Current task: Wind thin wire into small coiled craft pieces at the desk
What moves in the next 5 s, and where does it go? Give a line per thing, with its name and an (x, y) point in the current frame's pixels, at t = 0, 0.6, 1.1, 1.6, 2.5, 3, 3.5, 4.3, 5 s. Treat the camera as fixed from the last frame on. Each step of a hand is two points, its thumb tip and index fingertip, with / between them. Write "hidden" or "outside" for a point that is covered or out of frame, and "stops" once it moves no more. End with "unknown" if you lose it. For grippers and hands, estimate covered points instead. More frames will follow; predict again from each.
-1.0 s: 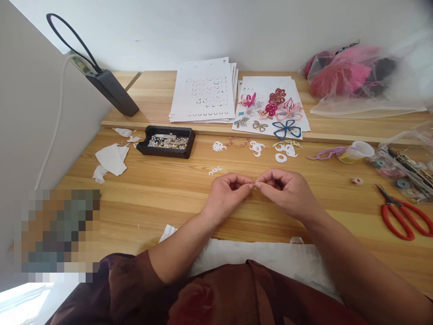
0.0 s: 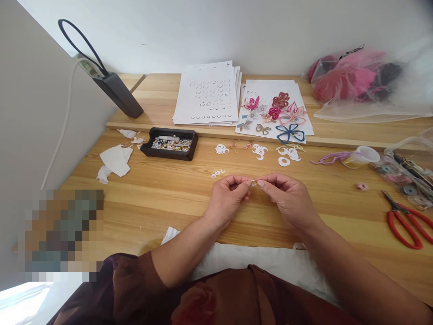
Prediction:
small white crescent craft piece with thin wire: (253, 182) (248, 178) (246, 176) (244, 173) (245, 175) (253, 182) (255, 186) stops
left hand: (255, 180)/(251, 185) (250, 175)/(246, 180) (248, 174)/(244, 177) (247, 171)/(241, 174) (248, 172)/(241, 176) (256, 180)/(250, 183) (259, 183)/(256, 186) stops
right hand: (257, 181)/(257, 184) (267, 176)/(265, 173) (259, 186)/(258, 176) (261, 189)/(258, 161) (256, 189)/(254, 190) (261, 187)/(259, 190) (261, 184)/(259, 186) stops

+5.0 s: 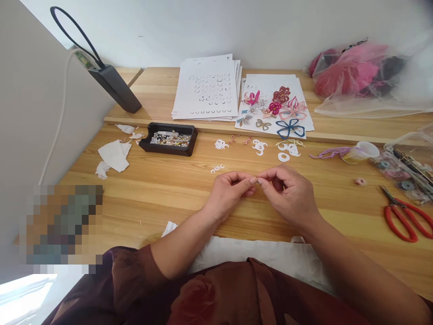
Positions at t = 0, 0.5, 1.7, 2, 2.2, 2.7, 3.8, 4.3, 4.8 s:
small white crescent craft piece with thin wire: (257, 181) (256, 180) (257, 180) (257, 180) (257, 180) (253, 178) (260, 181) (249, 172) (251, 179)
left hand: (262, 178)/(256, 182) (257, 173)/(255, 181) (260, 178)/(255, 181) (261, 178)/(255, 181) (260, 179)/(255, 181) (256, 176)/(251, 180) (262, 178)/(256, 184) (251, 169)/(246, 177) (250, 179)/(251, 181)
right hand: (262, 178)/(261, 180) (261, 179)/(260, 180) (261, 179)/(261, 180) (261, 178)/(261, 181) (260, 179)/(260, 181) (264, 181)/(260, 173) (262, 176)/(260, 172) (258, 178)/(256, 179) (261, 185)/(253, 185)

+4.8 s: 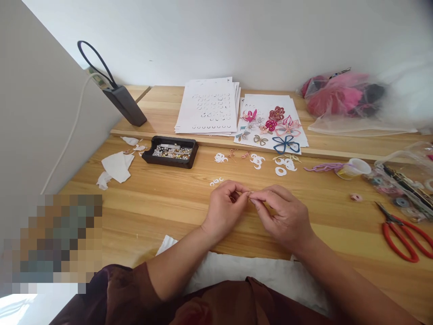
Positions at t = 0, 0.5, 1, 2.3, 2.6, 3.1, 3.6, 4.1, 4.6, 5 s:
small white crescent craft piece with thin wire: (249, 193) (257, 195) (247, 186) (255, 197) (258, 202) (254, 192) (246, 185) (252, 199) (255, 193) (247, 187)
left hand: (248, 192)/(249, 195) (256, 192)/(253, 196) (247, 185)/(242, 189) (258, 197)/(252, 199) (260, 202)/(254, 205) (256, 190)/(250, 195) (247, 185)/(242, 190) (254, 200)/(254, 202) (257, 191)/(250, 195) (248, 185)/(244, 190)
right hand: (258, 199)/(251, 199) (257, 190)/(258, 193) (254, 198)/(252, 199) (257, 192)/(257, 195) (256, 193)/(257, 195) (254, 191)/(256, 194) (253, 195)/(253, 196) (259, 198)/(255, 202) (255, 193)/(257, 196) (255, 194)/(254, 195)

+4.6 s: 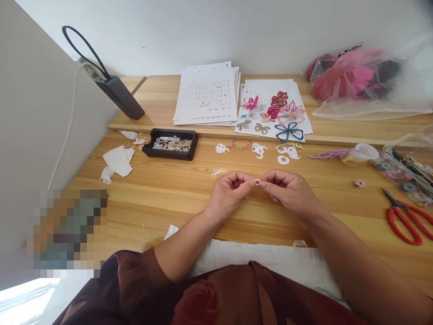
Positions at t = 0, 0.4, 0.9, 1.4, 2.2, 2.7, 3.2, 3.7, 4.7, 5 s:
small white crescent craft piece with thin wire: (257, 182) (249, 176) (256, 188) (257, 182) (255, 185) (260, 188) (250, 178) (262, 193) (249, 177) (257, 188)
left hand: (258, 180)/(252, 184) (250, 174)/(245, 179) (258, 192)/(256, 194) (258, 179)/(251, 184) (257, 184)/(250, 187) (262, 186)/(255, 189) (250, 175)/(245, 181) (265, 193)/(257, 195) (250, 176)/(245, 181) (260, 189)/(253, 190)

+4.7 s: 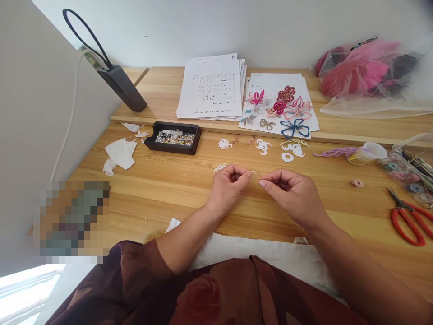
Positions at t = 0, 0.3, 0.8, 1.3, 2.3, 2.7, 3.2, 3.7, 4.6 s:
small white crescent craft piece with thin wire: (253, 173) (260, 184) (264, 188) (264, 184) (258, 176) (253, 174) (264, 183) stops
left hand: (254, 172)/(249, 177) (264, 185)/(257, 187) (267, 186)/(260, 189) (269, 184)/(263, 184) (260, 173)/(254, 178) (254, 173)/(249, 176) (265, 183)/(259, 184) (265, 185)/(260, 187) (270, 183)/(261, 186)
right hand: (260, 181)/(261, 185) (266, 181)/(265, 185) (265, 179)/(266, 182) (265, 178)/(267, 180) (260, 178)/(263, 181) (258, 183)/(259, 185) (267, 176)/(270, 179) stops

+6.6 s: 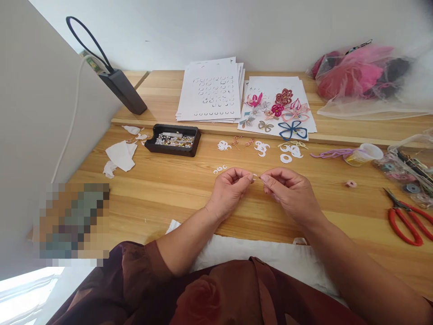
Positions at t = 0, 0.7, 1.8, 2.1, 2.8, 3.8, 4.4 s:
small white crescent craft piece with thin wire: (254, 176) (258, 180) (252, 175) (251, 174) (261, 183) (261, 185) (253, 175)
left hand: (258, 174)/(250, 179) (260, 178)/(253, 183) (256, 172)/(249, 178) (254, 172)/(248, 178) (263, 184)/(258, 187) (263, 185)/(258, 187) (256, 173)/(250, 178)

